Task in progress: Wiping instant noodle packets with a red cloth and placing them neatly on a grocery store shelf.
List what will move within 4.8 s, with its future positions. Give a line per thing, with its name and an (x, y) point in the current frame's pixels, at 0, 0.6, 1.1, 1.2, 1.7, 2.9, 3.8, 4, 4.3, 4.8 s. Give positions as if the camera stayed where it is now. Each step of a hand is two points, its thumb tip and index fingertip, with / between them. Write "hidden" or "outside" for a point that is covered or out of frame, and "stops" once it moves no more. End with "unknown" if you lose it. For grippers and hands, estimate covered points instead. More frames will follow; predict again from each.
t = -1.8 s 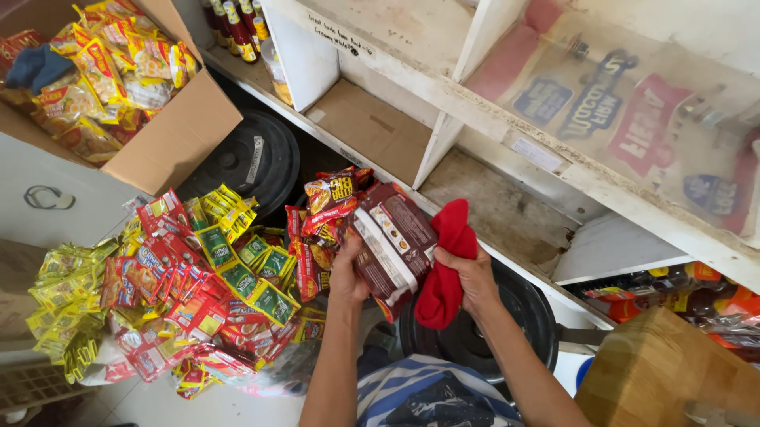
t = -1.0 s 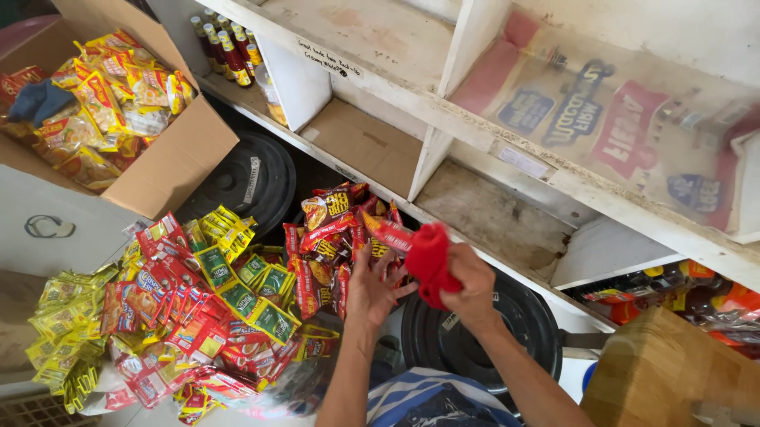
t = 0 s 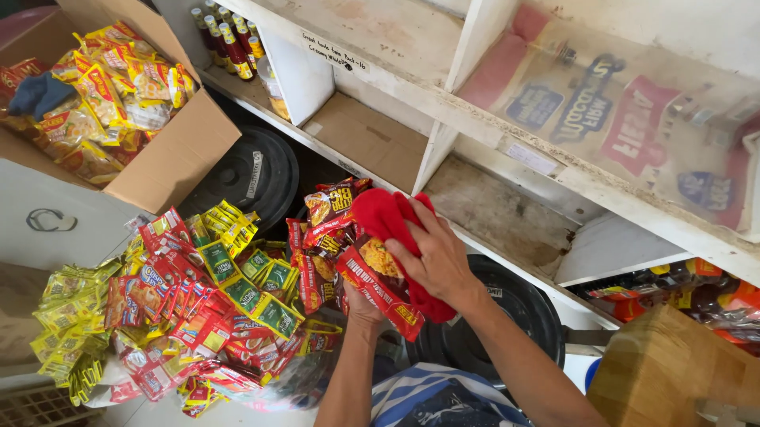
red cloth: (394, 231) (414, 241) (441, 237) (437, 236) (444, 229) (458, 253) (412, 242) (433, 253) (456, 269) (415, 245)
maroon Xtra Big noodle packet: (380, 279) (381, 276) (394, 279) (398, 280) (392, 279) (367, 249) (379, 260) (384, 247) (387, 239) (423, 270)
left hand: (332, 254)/(354, 231) (309, 274)/(334, 251) (306, 273)/(332, 251) (305, 274)/(332, 252) (302, 284)/(332, 261) (306, 277)/(340, 258) (320, 252)/(357, 235) (332, 234)/(370, 220) (336, 230)/(374, 216) (371, 223)/(410, 214)
right hand: (389, 242)/(399, 224) (399, 232)/(402, 219) (434, 208)/(433, 215) (425, 229)/(424, 218) (424, 193)/(436, 192) (477, 227)/(472, 236) (407, 237)/(411, 221) (438, 233)/(430, 231) (464, 236)/(463, 249) (406, 255)/(403, 235)

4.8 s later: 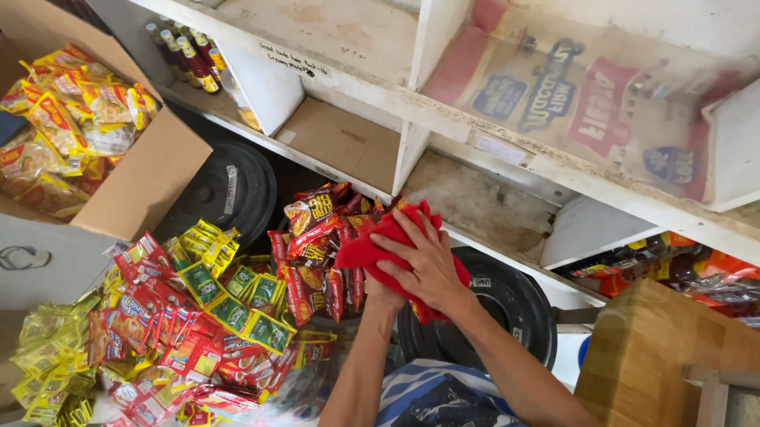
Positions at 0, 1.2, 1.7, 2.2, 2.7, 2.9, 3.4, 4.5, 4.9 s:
red cloth: (392, 247) (452, 247) (470, 256) (459, 251) (475, 249) (510, 227) (414, 238) (456, 275) (458, 284)
maroon Xtra Big noodle packet: (404, 270) (407, 254) (404, 250) (413, 252) (424, 239) (409, 236) (431, 227) (411, 254) (417, 251)
left hand: (347, 228)/(387, 215) (414, 256)/(390, 238) (359, 239)/(384, 238) (373, 234)/(392, 234) (413, 273)/(399, 250) (401, 268)/(385, 247) (418, 275)/(407, 256) (416, 280)/(396, 255) (413, 274)/(395, 252)
right hand: (384, 258)/(380, 237) (438, 229)/(450, 216) (498, 212)/(472, 216) (444, 219)/(449, 210) (482, 208)/(482, 208) (532, 190)/(523, 194) (391, 280)/(400, 225) (453, 274)/(470, 247) (457, 275)/(465, 254)

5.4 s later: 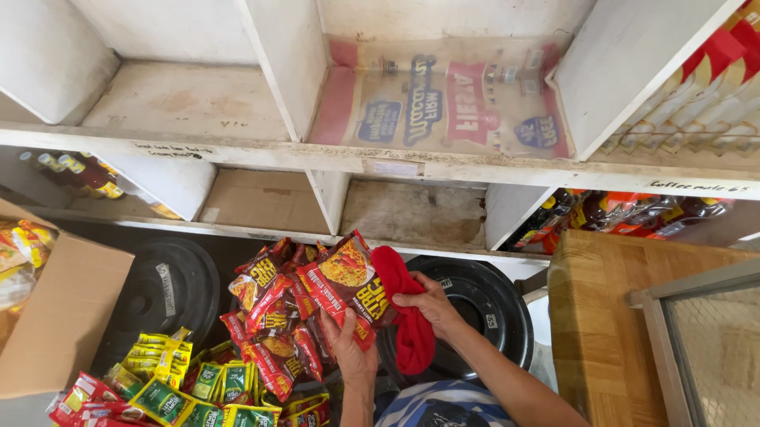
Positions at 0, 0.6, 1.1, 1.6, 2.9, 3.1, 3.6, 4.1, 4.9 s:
red cloth: (406, 308) (422, 275) (348, 283) (383, 268) (359, 297) (351, 304) (387, 288) (387, 286) (401, 295)
maroon Xtra Big noodle packet: (349, 286) (338, 281) (366, 293) (379, 306) (365, 307) (365, 317) (359, 303) (345, 282) (335, 291)
left hand: (350, 312)/(330, 295) (351, 314)/(311, 298) (368, 328)/(341, 303) (379, 333)/(346, 302) (379, 319)/(348, 292) (380, 326)/(351, 297) (377, 315)/(340, 295) (372, 304)/(330, 294) (366, 320)/(318, 305)
right hand: (397, 301)/(397, 283) (428, 260)/(431, 248) (343, 321)/(332, 293) (374, 260)/(375, 241) (356, 306)/(355, 268) (343, 305)/(330, 282) (368, 269)/(375, 250) (380, 288)/(384, 275) (385, 290)/(389, 266)

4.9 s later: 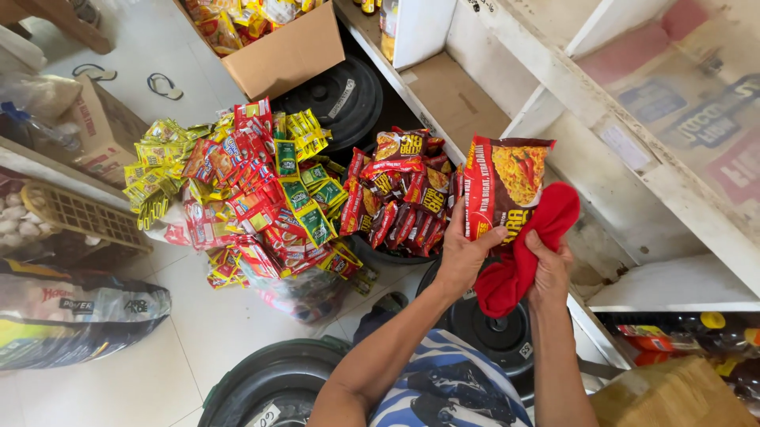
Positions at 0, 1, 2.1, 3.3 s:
red cloth: (531, 247) (495, 204) (584, 248) (743, 239)
maroon Xtra Big noodle packet: (505, 190) (497, 170) (510, 200) (612, 142)
left hand: (509, 230)/(477, 189) (502, 232)/(479, 203) (510, 239)/(487, 208) (598, 190)/(591, 136)
right hand: (525, 230)/(543, 218) (485, 226)/(519, 190) (598, 233)/(612, 230) outside

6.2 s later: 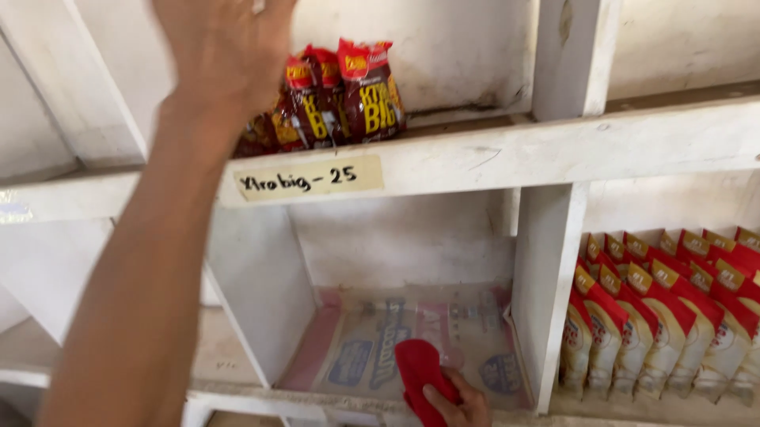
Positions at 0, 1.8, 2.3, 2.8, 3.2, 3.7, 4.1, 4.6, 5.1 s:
red cloth: (423, 380) hidden hidden outside outside outside outside outside outside
left hand: (262, 2)/(260, 16) outside outside outside outside outside outside outside outside

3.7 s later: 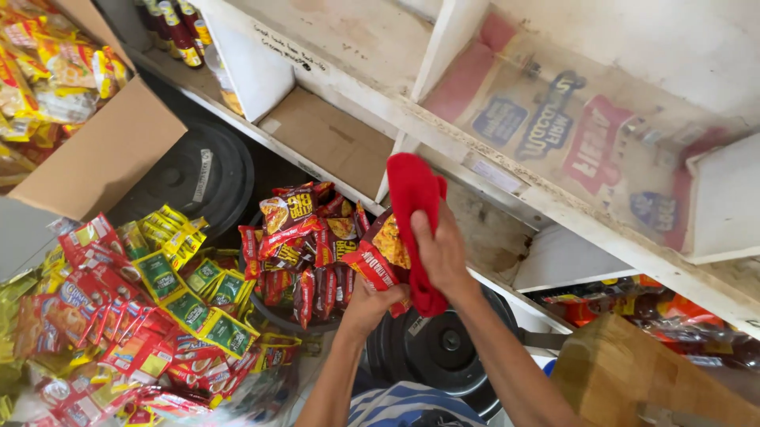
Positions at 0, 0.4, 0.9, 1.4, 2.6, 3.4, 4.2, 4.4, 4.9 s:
red cloth: (416, 225) (403, 234) (414, 255) (474, 275) (425, 261) (420, 279) (450, 295) (483, 319) (519, 337)
maroon Xtra Big noodle packet: (382, 255) (390, 266) (383, 235) (405, 246) (395, 299) (409, 297) (452, 262) (464, 269) (474, 281)
left hand: (408, 294)/(401, 274) (414, 306)/(413, 289) (384, 265)/(388, 255) (398, 269)/(387, 239) (371, 242)/(410, 241) (392, 244)/(414, 235) (430, 238)/(455, 242) (452, 231)/(452, 228) (453, 296)/(460, 268)
right hand: (420, 217)/(418, 196) (389, 248)/(385, 228) (386, 301)/(400, 269) (460, 277)/(476, 250) (402, 270)/(420, 248) (400, 305)/(415, 283) (414, 322)/(456, 285) (458, 314)/(484, 292) (513, 314)/(524, 296)

